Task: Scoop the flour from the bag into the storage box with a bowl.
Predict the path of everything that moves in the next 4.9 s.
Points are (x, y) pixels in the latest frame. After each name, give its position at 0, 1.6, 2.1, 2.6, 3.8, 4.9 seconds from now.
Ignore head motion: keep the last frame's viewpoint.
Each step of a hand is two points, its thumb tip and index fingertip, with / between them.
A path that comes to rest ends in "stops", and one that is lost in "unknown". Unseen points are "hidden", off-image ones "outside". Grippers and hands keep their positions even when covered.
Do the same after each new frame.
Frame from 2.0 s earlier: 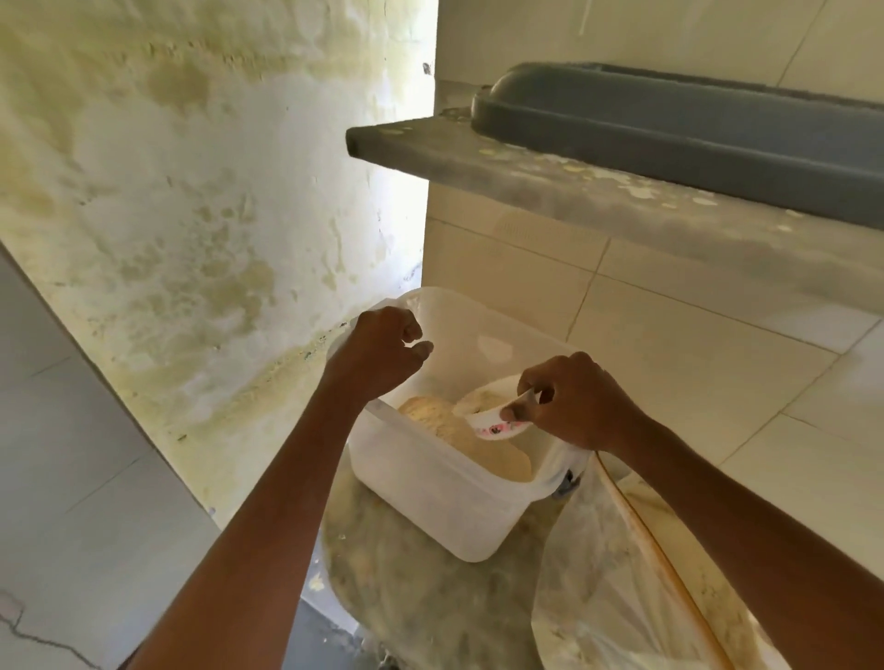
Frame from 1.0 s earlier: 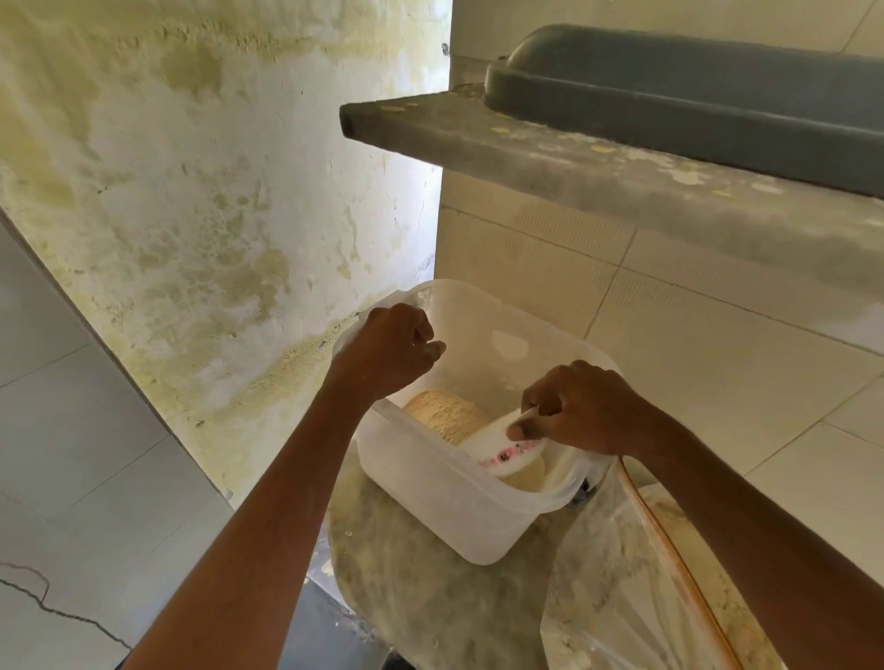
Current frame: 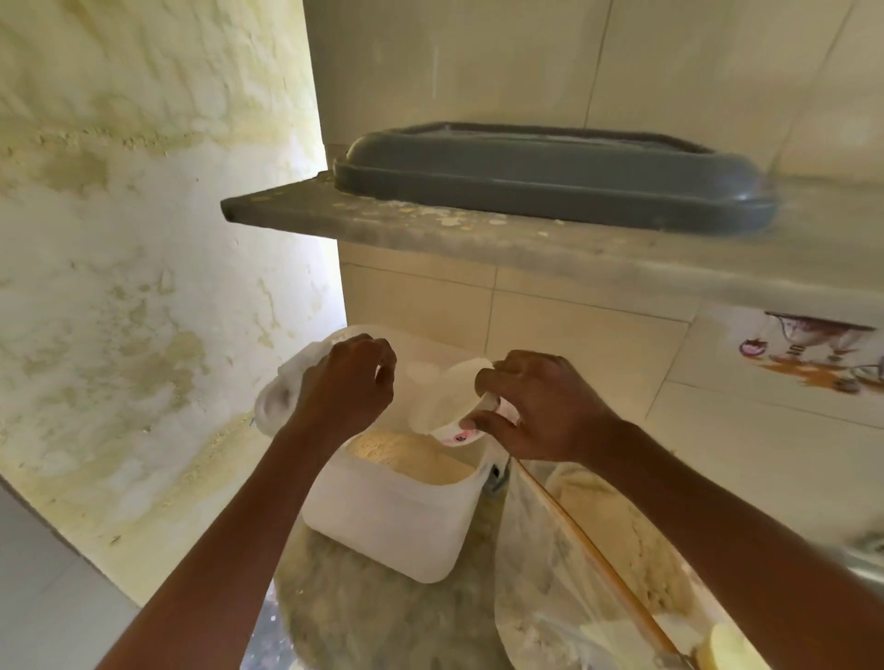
small white bowl with pink floral pattern: (460, 405) hidden hidden (569, 576) (609, 504) (419, 437)
clear flour bag with yellow zipper trim: (608, 573) (639, 589) (642, 590) (636, 586) (635, 588) (620, 575)
left hand: (382, 363)/(395, 363) (547, 432)/(585, 392) (544, 438)/(578, 392) (545, 438)/(579, 393) (542, 419)/(573, 400) (359, 371)/(364, 357)

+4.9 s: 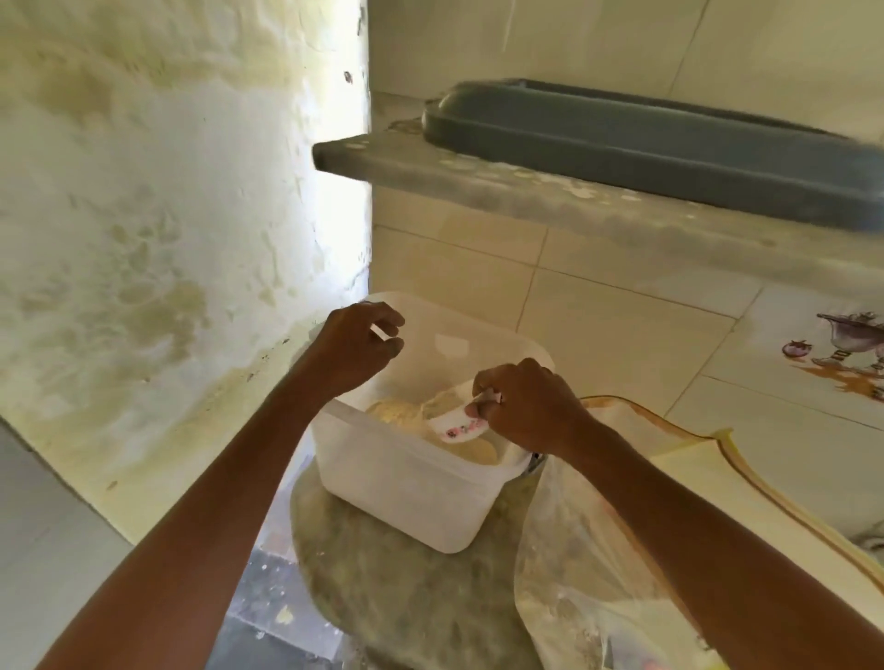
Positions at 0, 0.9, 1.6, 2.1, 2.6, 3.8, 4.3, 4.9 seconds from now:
small white bowl with pink floral pattern: (457, 413) (463, 441) (462, 386) (672, 456) (649, 529) (605, 481) (642, 498) (653, 474)
clear flour bag with yellow zipper trim: (656, 553) (656, 553) (656, 553) (656, 553) (663, 583) stops
left hand: (397, 340)/(403, 326) (412, 347)/(409, 343) (412, 340)/(412, 334) (582, 390)/(585, 386) (587, 446)/(627, 413) (587, 437)/(636, 399) (603, 441)/(639, 411) (545, 384)/(564, 367)
right hand: (468, 407)/(474, 405) (463, 431)/(472, 422) (483, 399)/(494, 390) (728, 467)/(731, 469) (655, 523)/(656, 508) (598, 491)/(613, 497) (647, 532)/(667, 517) (666, 514)/(692, 492)

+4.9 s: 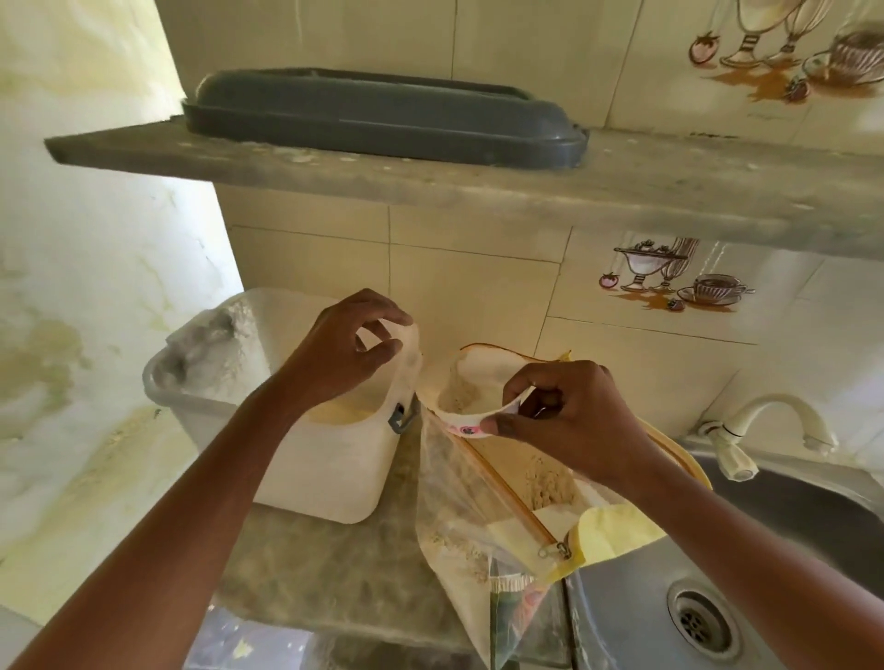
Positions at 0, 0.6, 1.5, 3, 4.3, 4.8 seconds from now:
small white bowl with pink floral pattern: (472, 397) (310, 357) (312, 401) (381, 352) (474, 462) (470, 482)
left hand: (397, 345)/(409, 327) (249, 342)/(254, 330) (257, 332)/(252, 339) (322, 329)/(321, 326) (454, 426)/(470, 345) (443, 417)/(465, 340)
right hand: (485, 427)/(503, 404) (307, 369)/(330, 362) (308, 410)/(324, 399) (403, 357)/(424, 350) (516, 477)/(507, 469) unknown

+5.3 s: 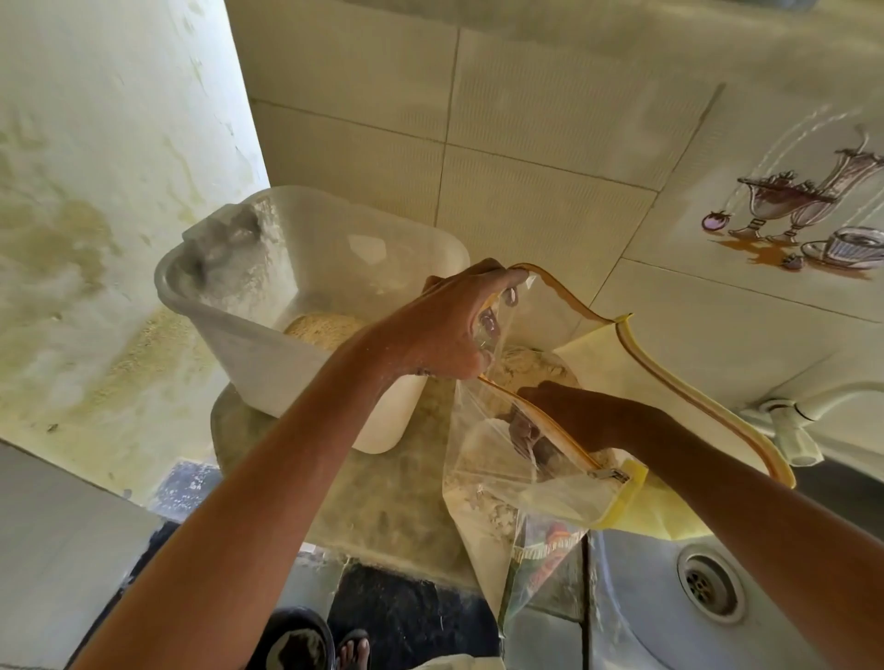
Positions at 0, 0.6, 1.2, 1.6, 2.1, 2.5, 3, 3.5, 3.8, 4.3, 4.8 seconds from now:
small white bowl with pink floral pattern: (495, 450) (520, 413) (569, 381) (553, 330) (395, 279) (360, 312) (373, 338) (376, 339) (373, 340) (363, 342) (358, 344)
clear flour bag with yellow zipper trim: (573, 435) (576, 448) (569, 460) (569, 445) stops
left hand: (485, 360)/(523, 273) (490, 366)/(526, 280) (500, 372)/(543, 309) (425, 267)/(454, 227) (290, 240)/(292, 224) (289, 232)/(289, 228) (302, 240)/(302, 239) (308, 240)/(307, 240) stops
right hand: (528, 421)/(525, 425) (556, 439)/(550, 426) (584, 418)/(592, 400) (578, 370)/(595, 351) (417, 305)/(421, 287) (365, 314)/(381, 297) (362, 325)/(389, 317) (357, 331)/(388, 325) (360, 331)/(388, 322) (358, 325)/(389, 324) (357, 318)/(400, 335)

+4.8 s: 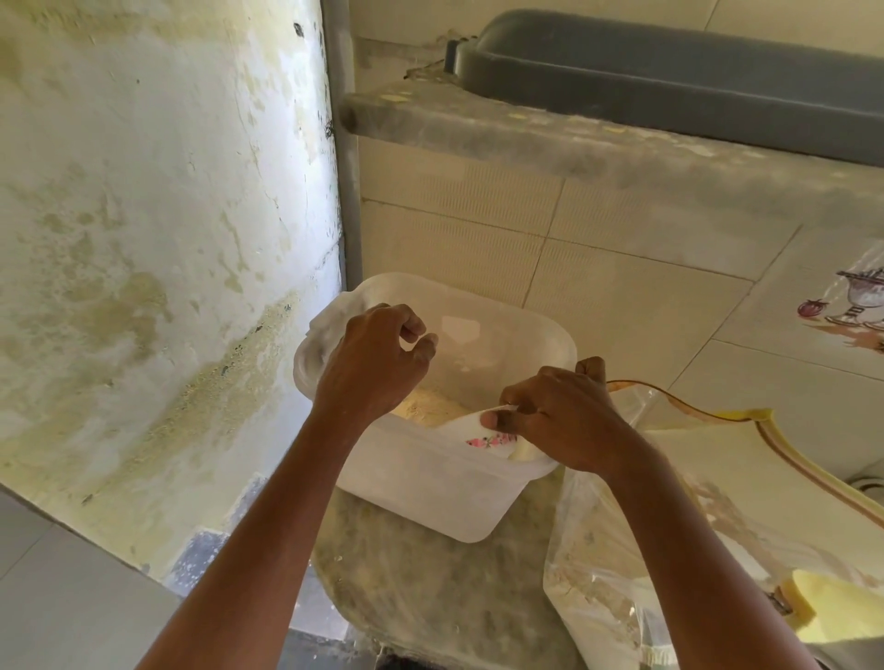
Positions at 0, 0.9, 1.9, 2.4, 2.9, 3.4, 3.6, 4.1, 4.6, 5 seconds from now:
small white bowl with pink floral pattern: (479, 434) (622, 402) (644, 493) (605, 493) (593, 543) (613, 524) (631, 501) (691, 481) (726, 465) (641, 407)
clear flour bag with yellow zipper trim: (698, 536) (698, 536) (687, 550) (679, 543) (675, 536) (675, 537) (671, 541) (674, 549) (661, 531) (661, 531)
left hand: (431, 331)/(423, 331) (508, 334)/(518, 329) (609, 434)/(659, 391) (602, 431)/(650, 376) (602, 431)/(644, 368) (608, 431)/(649, 372) (609, 433)/(661, 398) (706, 415)/(678, 378) (642, 332)/(623, 325) (471, 313)/(457, 293)
right hand: (482, 408)/(517, 423) (665, 435)/(675, 409) (644, 493)/(637, 469) (640, 509)/(630, 499) (630, 524)/(627, 526) (660, 534)/(643, 529) (675, 533)/(666, 512) (720, 518)/(728, 500) (761, 503)/(769, 478) (677, 443)/(684, 422)

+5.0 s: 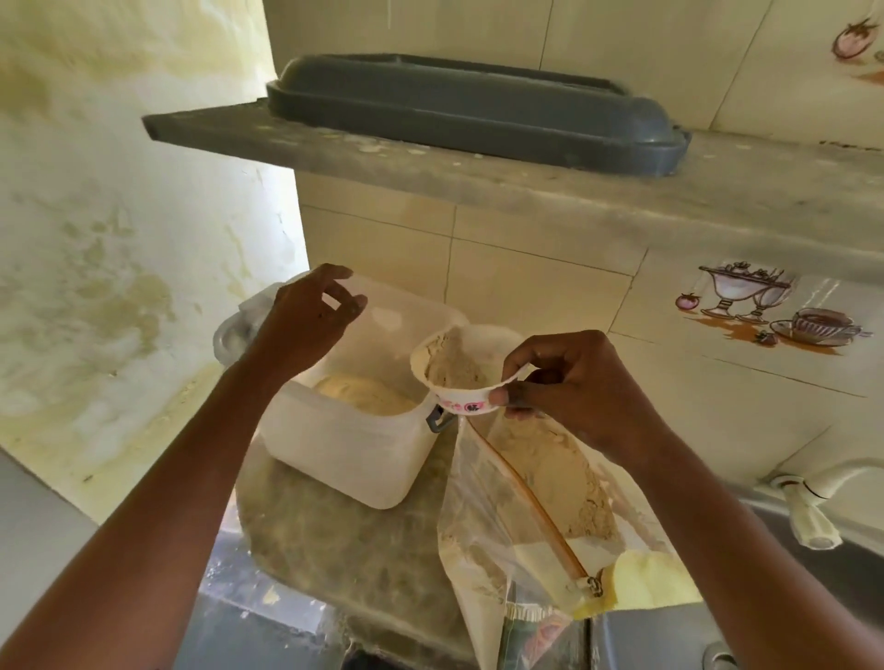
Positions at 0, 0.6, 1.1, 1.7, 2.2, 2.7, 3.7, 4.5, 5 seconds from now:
small white bowl with pink floral pattern: (468, 369) (367, 383) (378, 396) (366, 394) (357, 365) (471, 373) (541, 477) (531, 445) (500, 505)
clear flour bag with yellow zipper trim: (552, 525) (552, 525) (552, 525) (552, 525) (552, 525) (552, 525) (564, 518) (565, 510) (571, 512)
left hand: (364, 297)/(358, 280) (305, 302)/(293, 285) (306, 305)/(301, 299) (309, 308)/(307, 313) (311, 308)/(308, 314) (403, 321)/(398, 323) (494, 388)/(533, 359) (489, 390)/(534, 351) (492, 390)/(535, 348)
right hand: (493, 398)/(504, 382) (364, 375)/(395, 373) (361, 407)/(393, 393) (360, 395)/(402, 389) (362, 367)/(386, 368) (493, 396)/(514, 378) (536, 474)/(558, 455) (544, 473)/(547, 459) (531, 493)/(532, 502)

